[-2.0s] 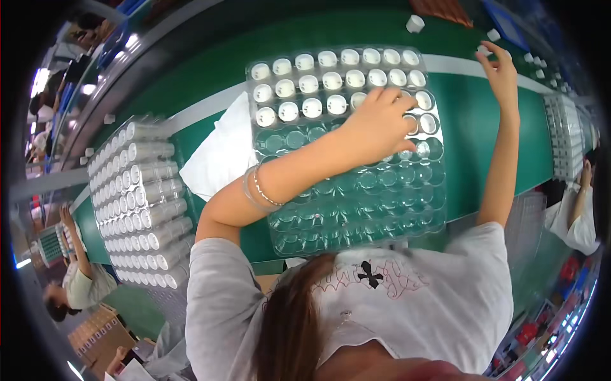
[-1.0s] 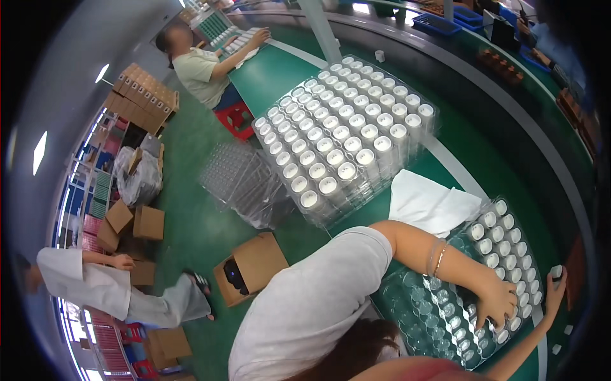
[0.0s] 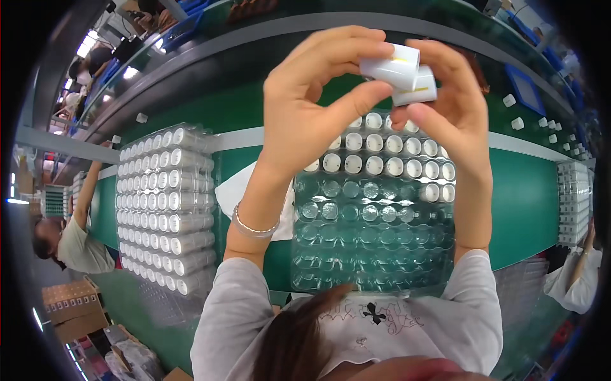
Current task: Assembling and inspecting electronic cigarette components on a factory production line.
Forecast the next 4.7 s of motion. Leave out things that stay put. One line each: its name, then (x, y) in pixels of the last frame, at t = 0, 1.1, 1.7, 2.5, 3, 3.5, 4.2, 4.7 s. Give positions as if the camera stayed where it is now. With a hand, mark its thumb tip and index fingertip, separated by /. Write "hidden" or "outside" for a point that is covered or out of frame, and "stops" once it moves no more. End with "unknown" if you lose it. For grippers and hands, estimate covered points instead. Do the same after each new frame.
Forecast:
white e-cigarette pod: (391, 65) (407, 111) (396, 104) (376, 84) (387, 87) (375, 87) (364, 71) (387, 114)
white e-cigarette pod: (415, 87) (461, 121) (458, 99) (451, 97) (442, 95) (418, 91) (403, 76) (447, 118)
left hand: (385, 92)/(382, 47) (388, 128)/(383, 45) (366, 120)/(376, 31) (373, 113)/(310, 8) (364, 115)/(350, 35) (368, 78)/(370, 75) (366, 91)/(368, 43) (378, 139)/(387, 86)
right hand: (408, 103)/(413, 43) (448, 152)/(495, 95) (451, 115)/(475, 51) (450, 119)/(473, 68) (441, 115)/(453, 61) (453, 68)/(417, 87) (408, 98)/(425, 59) (456, 130)/(452, 95)

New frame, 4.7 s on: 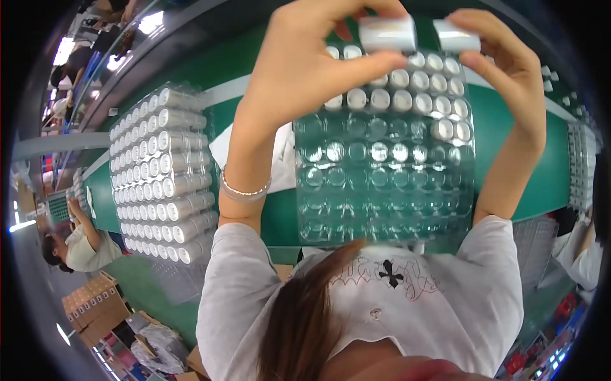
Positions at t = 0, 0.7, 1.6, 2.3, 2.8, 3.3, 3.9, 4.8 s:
white e-cigarette pod: (388, 34) (406, 126) stops
white e-cigarette pod: (457, 37) (424, 128) stops
white e-cigarette pod: hidden (485, 55) (405, 23) (399, 40) (399, 36) (399, 30) (387, 46) (403, 45)
white e-cigarette pod: hidden hidden (443, 10) (457, 39) (451, 22) (453, 38) (447, 46) (458, 38)
left hand: (381, 62)/(384, 6) (404, 129)/(409, 92) (365, 43)/outside (377, 50)/outside (377, 53)/outside (385, 76)/(393, 11) (377, 35)/(370, 41) (393, 67)/outside
right hand: (467, 57)/(458, 21) (481, 53)/(494, 39) (438, 36)/outside (450, 71)/(467, 4) (450, 47)/outside (489, 66)/(447, 18) (511, 45)/(447, 48) (417, 56)/(454, 14)

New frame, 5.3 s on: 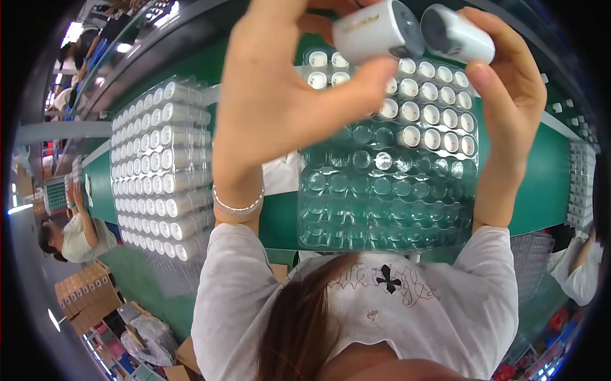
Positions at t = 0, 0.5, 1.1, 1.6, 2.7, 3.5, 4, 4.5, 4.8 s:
white e-cigarette pod: (378, 32) (358, 128) stops
white e-cigarette pod: (457, 35) (387, 134) (382, 134) stops
white e-cigarette pod: hidden (535, 87) (535, 87) (527, 72) (418, 19) (398, 39) (389, 34) (396, 39) (396, 45)
white e-cigarette pod: hidden (532, 101) (532, 101) (532, 101) (420, 47) (460, 49) (430, 72) (458, 57) (455, 43)
left hand: (391, 49)/outside (362, 144)/(368, 107) (235, 301)/(140, 274) (174, 346)/(34, 249) (409, 49)/outside (380, 61)/(358, 1) (379, 63)/(349, 8) (397, 60)/(360, 8) (403, 56)/(364, 3)
right hand: (467, 68)/(472, 17) (399, 142)/(383, 115) unknown

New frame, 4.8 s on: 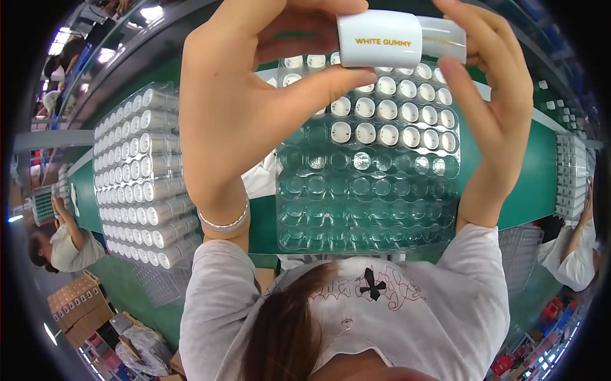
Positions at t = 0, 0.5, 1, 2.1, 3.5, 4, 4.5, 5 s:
white e-cigarette pod: (379, 39) (379, 38) (376, 34) (379, 79) (391, 46) (405, 47) (401, 46) (403, 32)
white e-cigarette pod: (443, 40) (450, 46) (443, 41) (431, 26) (453, 67) (408, 140) (417, 188) (413, 213)
left hand: (387, 51)/outside (365, 66)/(334, 5) (358, 56)/(332, 5) (398, 116)/(445, 14) outside/(362, 46) (372, 18)/(343, 39) (347, 77)/(339, 60) (358, 3)/(341, 28)
right hand: (447, 66)/(442, 16) (428, 80)/(453, 20) (430, 70)/(438, 11) (478, 30)/(431, 35) (500, 75)/(451, 52) (429, 144)/(422, 36) (413, 191)/(428, 36) (441, 245)/(429, 45)

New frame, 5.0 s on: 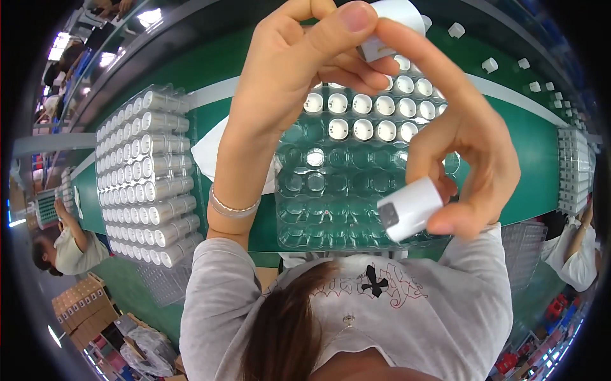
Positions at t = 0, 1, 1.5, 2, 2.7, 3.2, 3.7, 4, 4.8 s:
white e-cigarette pod: (391, 27) (388, 15) (409, 21) (399, 4) (423, 8) (427, 15) (434, 19) (428, 16) (413, 21)
white e-cigarette pod: (410, 209) (398, 166) (445, 130) (467, 6) (481, 24) (484, 31) (491, 38) (485, 34) (474, 38)
left hand: (340, 0)/(328, 27) (379, 43)/(355, 23) (412, 63)/(378, 36) (414, 45)/(413, 8) (453, 54)/(433, 7) (456, 60)/(440, 10) (462, 76)/(445, 19) (458, 72)/(441, 15) (427, 67)/(417, 14)
right hand: (431, 239)/(417, 38) (412, 188)/(397, 43) (455, 125)/(445, 10) (464, 19)/outside (461, 48)/(489, 16) (457, 49)/(488, 17) (469, 59)/(496, 19) (462, 53)/(490, 14) (462, 51)/(476, 20)

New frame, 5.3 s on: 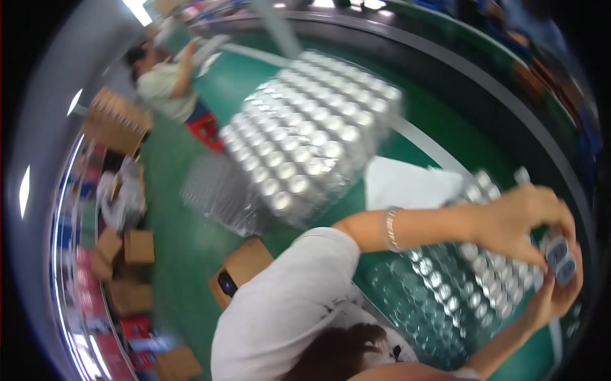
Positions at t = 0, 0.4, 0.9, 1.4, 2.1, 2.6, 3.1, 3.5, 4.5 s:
white e-cigarette pod: (556, 251) (545, 235) (544, 240) (472, 184) (431, 200) (429, 208) (428, 212) (429, 212) hidden
white e-cigarette pod: (565, 271) (554, 254) (553, 258) (491, 240) (445, 220) (445, 225) (443, 227) (443, 227) (450, 231)
left hand: (537, 265)/(560, 235) (540, 251)/(556, 209) (525, 263)/(551, 236) (470, 202)/(493, 163) (427, 210)/(440, 199) (425, 212)/(427, 207) (422, 217)/(425, 213) (421, 217)/(425, 213) (430, 226)/(432, 219)
right hand: (550, 265)/(571, 253) (537, 256)/(567, 244) (535, 257)/(563, 246) (484, 255)/(499, 227) (438, 226)/(441, 214) (434, 242)/(439, 232) (428, 253)/(437, 233) (430, 250)/(440, 233) (438, 252)/(446, 235)

